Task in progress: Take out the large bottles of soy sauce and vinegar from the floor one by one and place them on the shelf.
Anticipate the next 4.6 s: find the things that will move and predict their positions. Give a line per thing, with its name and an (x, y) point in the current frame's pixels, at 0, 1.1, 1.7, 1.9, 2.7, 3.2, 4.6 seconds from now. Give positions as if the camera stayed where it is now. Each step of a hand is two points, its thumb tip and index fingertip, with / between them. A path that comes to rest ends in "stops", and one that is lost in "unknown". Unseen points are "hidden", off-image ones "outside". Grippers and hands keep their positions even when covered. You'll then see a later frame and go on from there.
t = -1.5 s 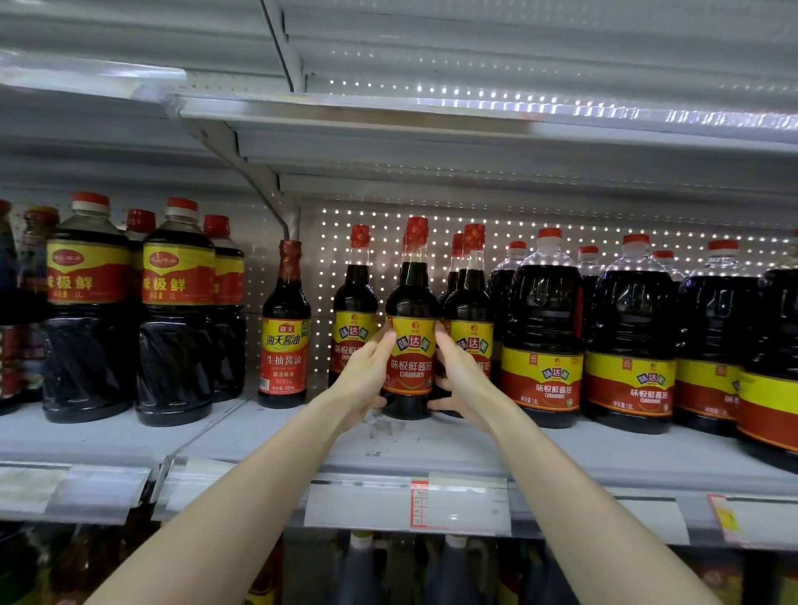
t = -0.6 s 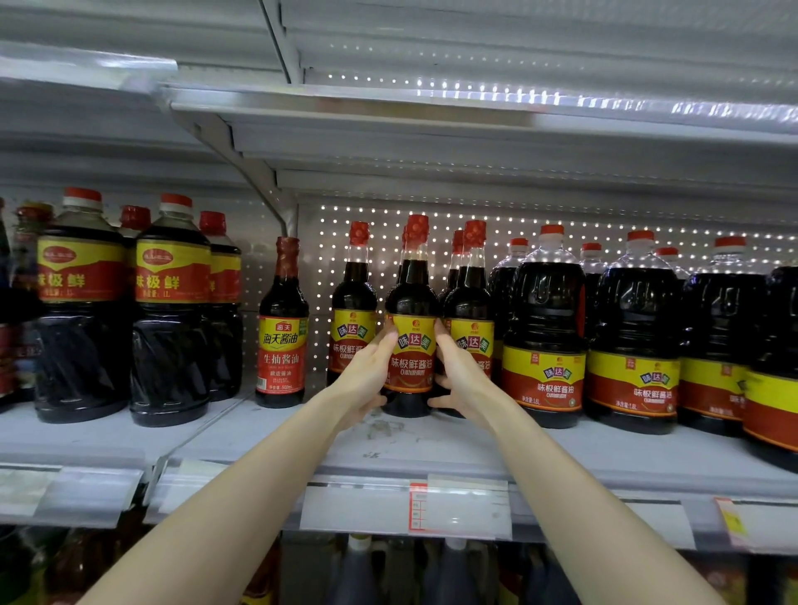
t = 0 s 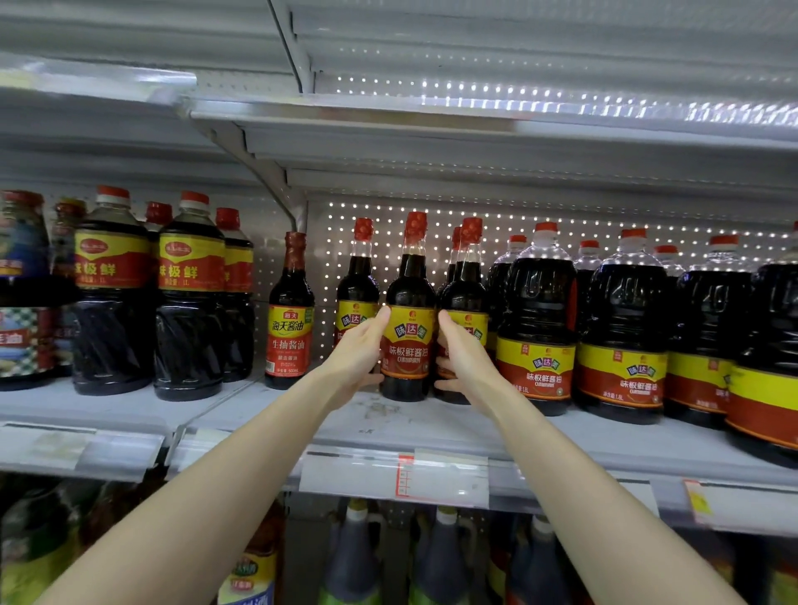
left hand: (389, 304)/(396, 316) outside outside outside unknown
right hand: (439, 310)/(435, 319) outside outside outside outside unknown

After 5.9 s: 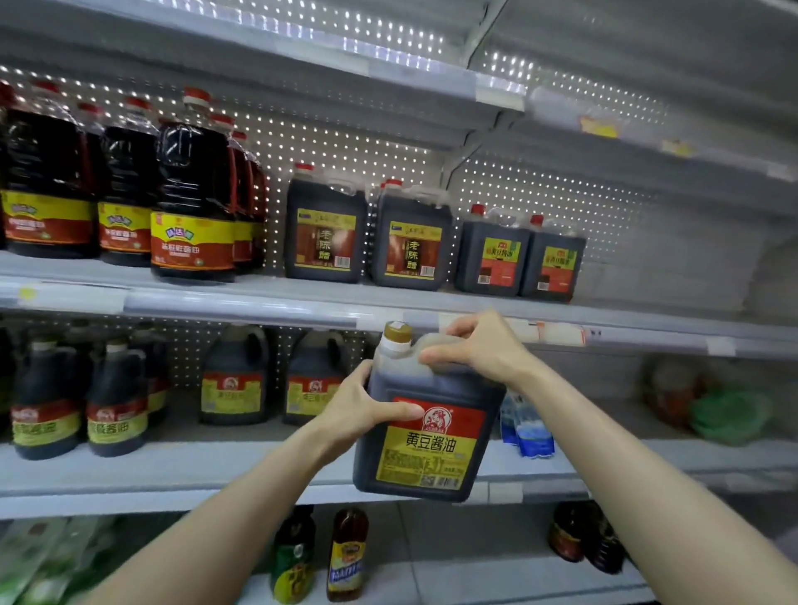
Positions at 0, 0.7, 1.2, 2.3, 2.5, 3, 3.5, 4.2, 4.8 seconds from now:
square gold-capped soy sauce jug: (426, 418) (446, 429) (417, 417) (414, 420) (413, 416) (408, 403) (405, 395) (403, 386) (402, 383)
left hand: (423, 412)/(402, 367) (444, 430)/(416, 402) (415, 414)/(394, 392) (392, 412)/(381, 392) (389, 410)/(378, 393) (386, 396)/(374, 379) (382, 390)/(369, 374) (383, 382)/(370, 367) (383, 379)/(373, 365)
right hand: (418, 351)/(433, 351) (434, 387)/(439, 379) (409, 380)/(415, 366) (442, 399)/(442, 397) (440, 396)/(439, 397) (434, 385)/(436, 382) (429, 380)/(437, 378) (424, 375)/(426, 371) (422, 372)/(424, 367)

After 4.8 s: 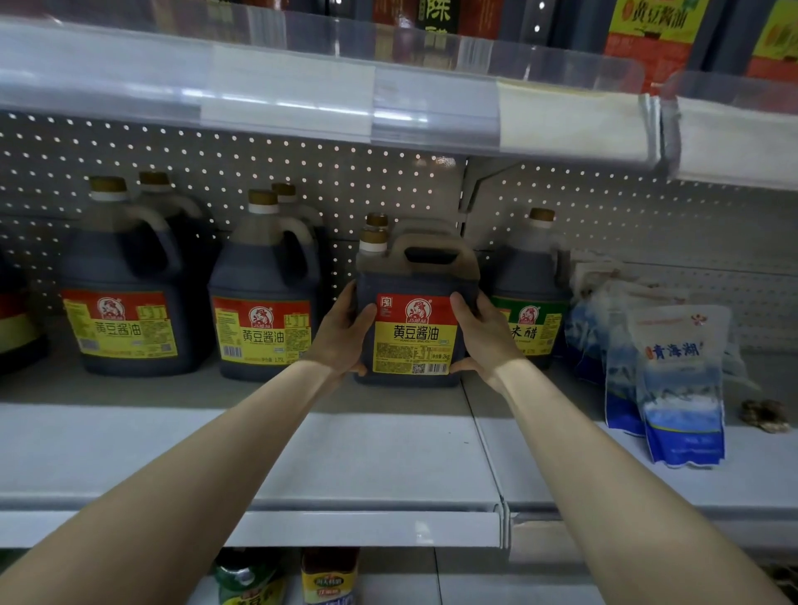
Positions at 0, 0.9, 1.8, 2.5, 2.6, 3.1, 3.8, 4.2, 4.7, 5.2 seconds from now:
square gold-capped soy sauce jug: (415, 313) (414, 308) (430, 334) stops
left hand: (372, 305)/(359, 279) (374, 301)/(367, 275) (410, 382)/(374, 343) outside outside outside outside outside outside unknown
right hand: (451, 295)/(457, 286) (449, 291)/(458, 283) (488, 351)/(503, 330) outside outside outside outside outside outside unknown

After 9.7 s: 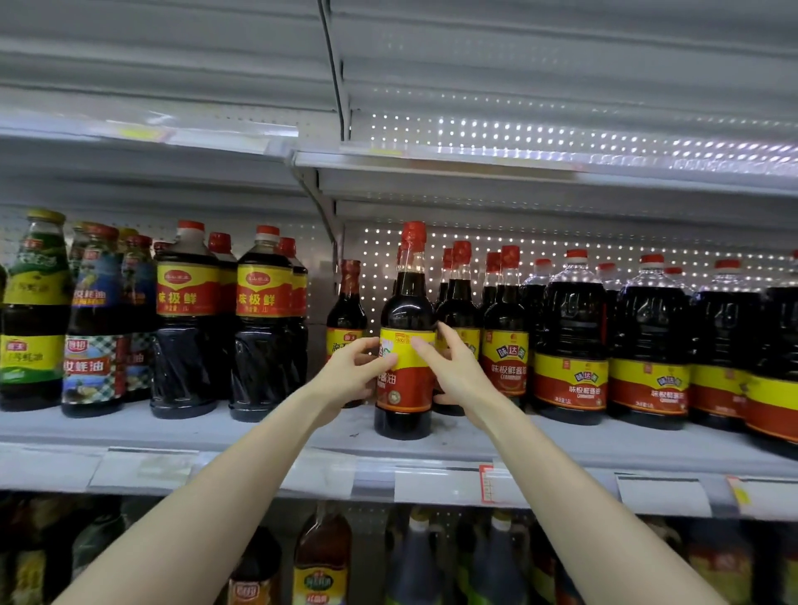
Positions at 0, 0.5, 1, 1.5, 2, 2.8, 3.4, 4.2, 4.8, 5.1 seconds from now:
left hand: (398, 355)/(393, 341) (396, 364)/(389, 341) (396, 370)/(383, 339) (396, 369)/(383, 339) (388, 356)/(380, 336) (395, 345)/(389, 337) (393, 342)/(396, 345) stops
right hand: (416, 334)/(434, 316) (417, 350)/(430, 334) (418, 351)/(426, 335) (425, 352)/(431, 335) (428, 341)/(430, 336) (433, 334)/(425, 338) (424, 335)/(419, 342) stops

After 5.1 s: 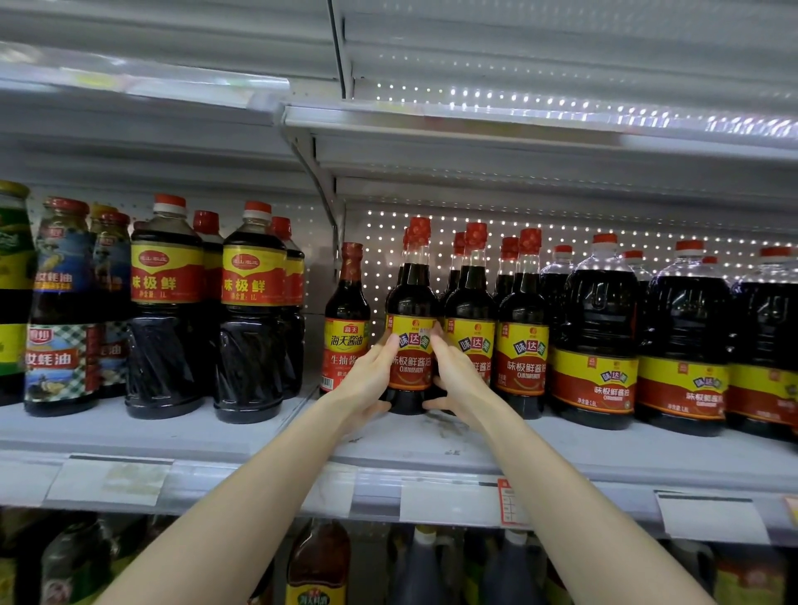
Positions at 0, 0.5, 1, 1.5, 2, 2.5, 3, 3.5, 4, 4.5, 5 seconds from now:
left hand: (398, 331)/(400, 340) (394, 330)/(402, 332) (513, 444)/(473, 405) outside outside outside outside outside outside outside unknown
right hand: (428, 331)/(424, 338) (461, 331)/(462, 326) (613, 436)/(585, 408) outside outside outside outside outside outside outside unknown

